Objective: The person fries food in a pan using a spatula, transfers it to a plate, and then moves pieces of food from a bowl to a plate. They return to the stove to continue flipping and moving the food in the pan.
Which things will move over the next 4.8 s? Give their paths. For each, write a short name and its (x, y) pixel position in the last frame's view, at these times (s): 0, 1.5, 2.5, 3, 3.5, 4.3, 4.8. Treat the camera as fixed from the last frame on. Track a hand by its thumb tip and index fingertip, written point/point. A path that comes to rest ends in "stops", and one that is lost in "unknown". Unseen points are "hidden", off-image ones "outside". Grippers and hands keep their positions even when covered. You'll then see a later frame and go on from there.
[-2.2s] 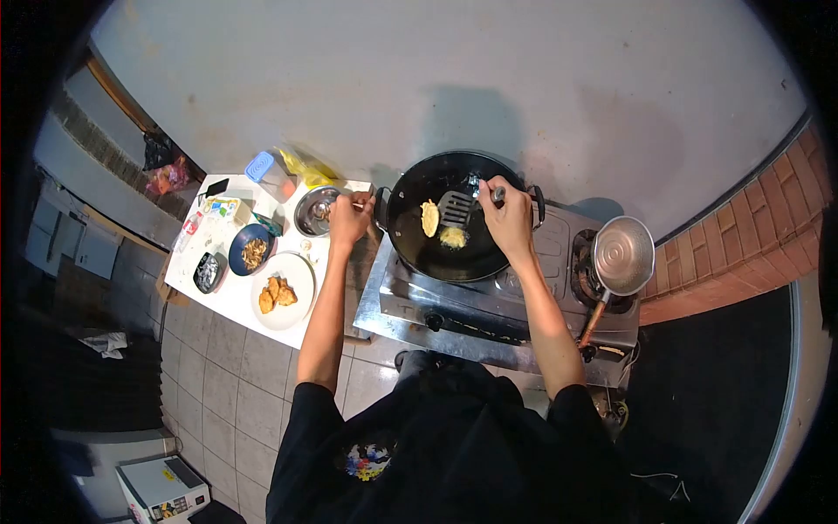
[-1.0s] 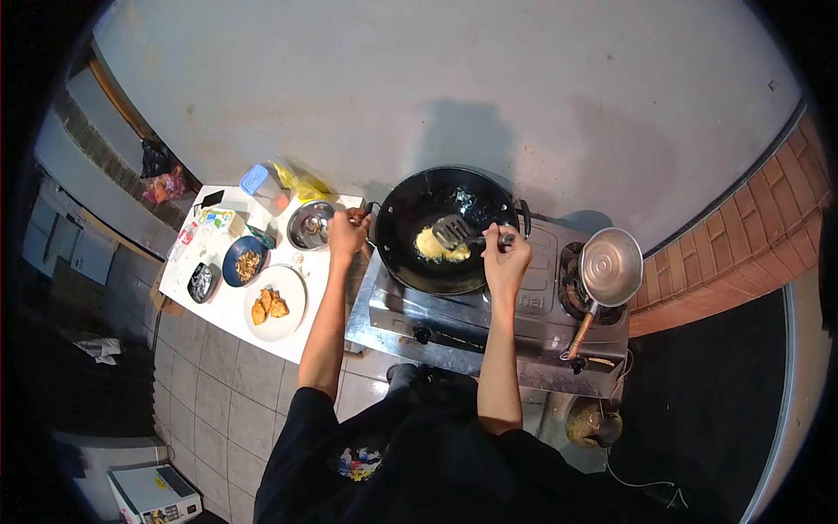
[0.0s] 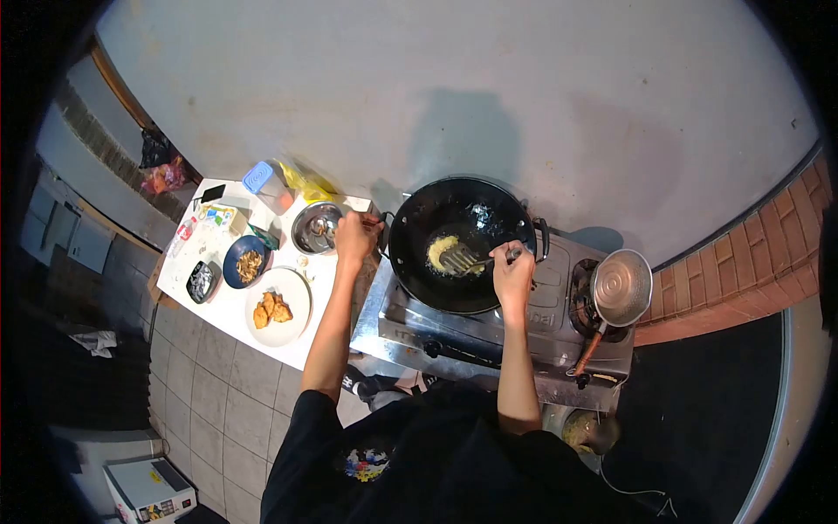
slotted spatula: (477, 261) (486, 242) (476, 249) (478, 248) (471, 248) (486, 268) (472, 263)
left hand: (381, 226)/(374, 222) (376, 243)/(370, 234) (367, 249)/(361, 238) (367, 251)/(361, 241) (367, 253)/(360, 243) (372, 261)/(366, 251) (375, 263)/(367, 252)

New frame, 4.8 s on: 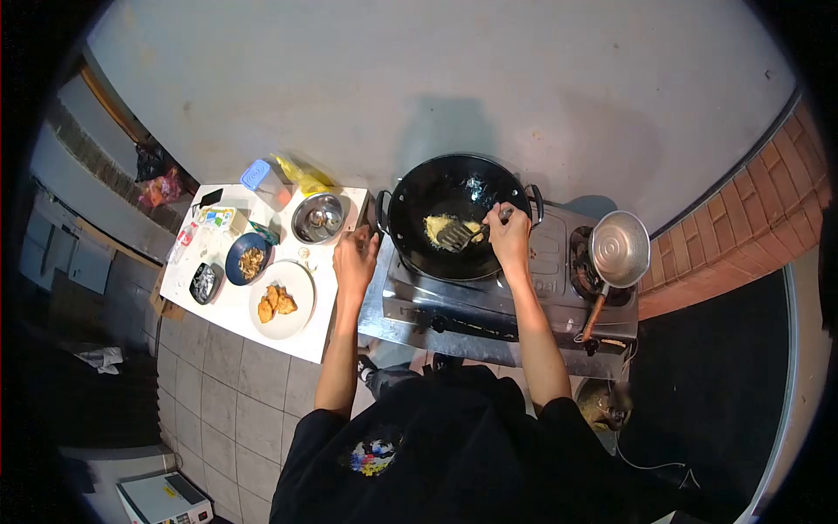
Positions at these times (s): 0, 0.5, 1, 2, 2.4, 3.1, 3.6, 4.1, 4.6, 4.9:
slotted spatula: (470, 229) (474, 229) (475, 231) (474, 230) (475, 232) (496, 223) (502, 228) (500, 232) (517, 228) (495, 235)
left hand: (376, 238)/(367, 228) (379, 209)/(373, 203) (379, 208)/(373, 202) (380, 209)/(373, 203) (379, 207)/(371, 202) (378, 206)/(374, 201) (378, 204)/(373, 197) (379, 202)/(371, 193) (377, 194)/(368, 190) (383, 198)/(376, 191)
right hand: (493, 207)/(493, 221) (492, 205)/(494, 219) (492, 207)/(493, 219) (492, 208)/(494, 219) (492, 208)/(493, 222) (514, 209)/(517, 221) (520, 216)/(524, 229) (518, 217)/(522, 230) (550, 213)/(544, 227) (524, 221)/(516, 232)

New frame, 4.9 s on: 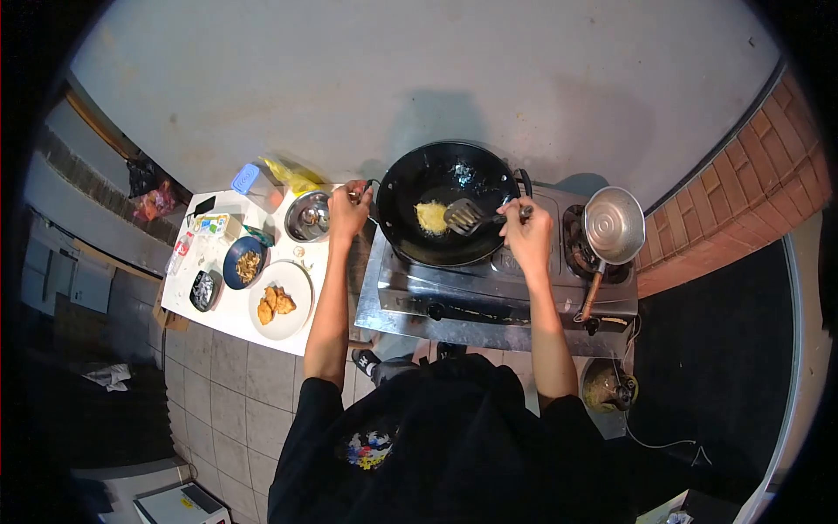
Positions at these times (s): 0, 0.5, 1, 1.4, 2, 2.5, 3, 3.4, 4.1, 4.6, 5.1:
slotted spatula: (483, 217) (458, 220) (458, 222) (483, 203) (460, 199) (447, 234) (467, 245) (467, 249) (470, 258) (468, 249) (494, 248)
left hand: (370, 190)/(363, 184) (363, 198)/(361, 190) (365, 200)/(360, 191) (360, 199)/(354, 191) (368, 260)/(364, 251) (414, 354)/(411, 345) (435, 333)/(426, 326) (433, 314)/(429, 312) (436, 313)/(433, 314) (436, 314)/(434, 315) (393, 329)/(388, 323)
right hand: (511, 201)/(504, 213) (478, 202)/(474, 217) (477, 201)/(473, 216) (497, 208)/(493, 208) (481, 223)/(476, 216) (490, 254)/(484, 249) (516, 271)/(509, 263) (511, 274)/(508, 267) (513, 278)/(507, 270) (515, 270)/(509, 264) (544, 257)/(536, 257)

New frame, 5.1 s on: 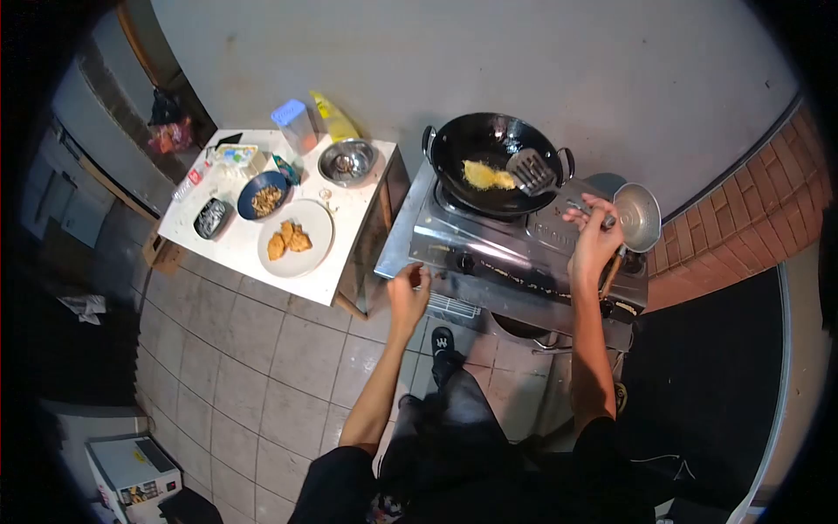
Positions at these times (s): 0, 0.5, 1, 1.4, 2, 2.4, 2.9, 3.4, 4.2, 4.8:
slotted spatula: (554, 190) (537, 178) (513, 170) (512, 173) (517, 166) (512, 174) stops
smaller battered fritter: (504, 181) (504, 181) (504, 181) (504, 181) (510, 173) (509, 175) (510, 171) (514, 167) (513, 159) (510, 152)
left hand: (428, 269)/(422, 264) (403, 171)/(402, 172) (421, 125)/(413, 128) (420, 132)/(414, 131) (417, 134)/(413, 134) (423, 135)/(416, 136) stops
right hand: (597, 203)/(589, 203) (558, 166)/(553, 175) (527, 163)/(522, 173) (527, 165)/(529, 181) (537, 153)/(533, 171) (531, 165)/(533, 183) (532, 160)/(527, 177) (535, 160)/(529, 174) (530, 160)/(526, 176) (537, 158)/(533, 176)

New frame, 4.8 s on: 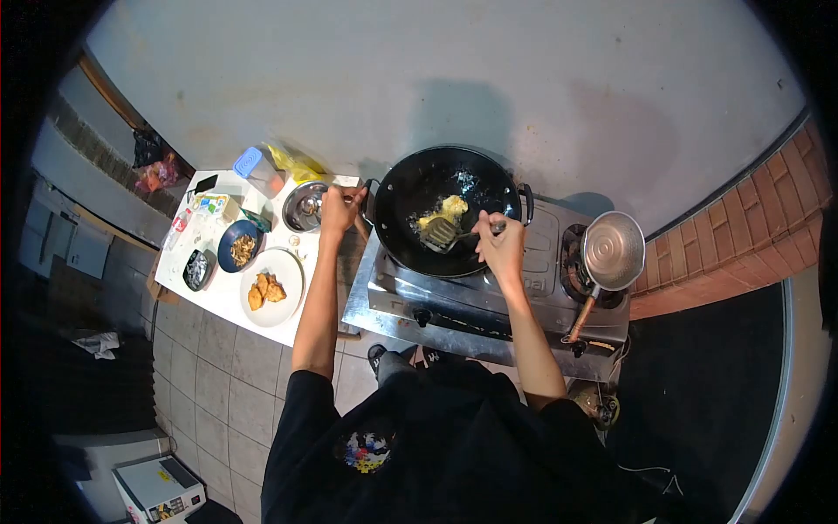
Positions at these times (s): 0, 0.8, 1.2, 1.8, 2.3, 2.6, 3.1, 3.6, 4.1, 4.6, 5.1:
slotted spatula: (460, 234) (473, 216) (464, 225) (475, 203) (484, 209) (469, 204) (439, 198) (473, 203) (468, 204) (452, 204) (446, 186)
smaller battered fritter: (453, 206) (444, 211) (442, 213) (440, 216) (440, 216) (436, 212) (412, 213) (424, 215) (424, 215) (407, 216) (422, 218)
left hand: (365, 191)/(360, 189) (363, 193)/(360, 190) (361, 194)/(359, 189) (360, 192)/(355, 187) (359, 193)/(351, 197) (351, 189)/(343, 194) (340, 188)/(333, 191) (359, 193)/(352, 195) stops
right hand: (481, 214)/(477, 233) (494, 191)/(490, 213) (489, 204)/(485, 224) (503, 191)/(495, 207) (489, 186)/(496, 199) (472, 176)/(480, 188) (453, 166)/(457, 181) (489, 175)/(493, 192) (474, 176)/(482, 191) (456, 170)/(466, 188) (455, 159)/(461, 182)

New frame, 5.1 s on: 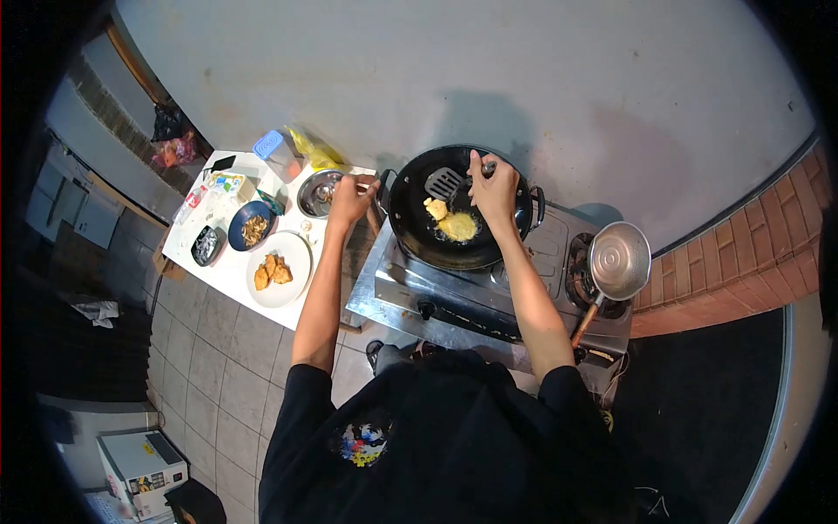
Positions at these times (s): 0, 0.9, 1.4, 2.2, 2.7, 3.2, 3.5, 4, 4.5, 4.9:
slotted spatula: (462, 179) (475, 196) (467, 203) (463, 220) (482, 206) (472, 207) (470, 206) (474, 204) (493, 209) (480, 222)
right hand: (473, 154)/(477, 177) (480, 176)/(489, 189) (469, 181)/(480, 193) (466, 200)/(476, 210) (498, 182)/(501, 201) (485, 173)/(487, 189) (477, 168)/(483, 184) (486, 179)/(489, 193) (514, 185)/(511, 205) (496, 203)/(497, 221)

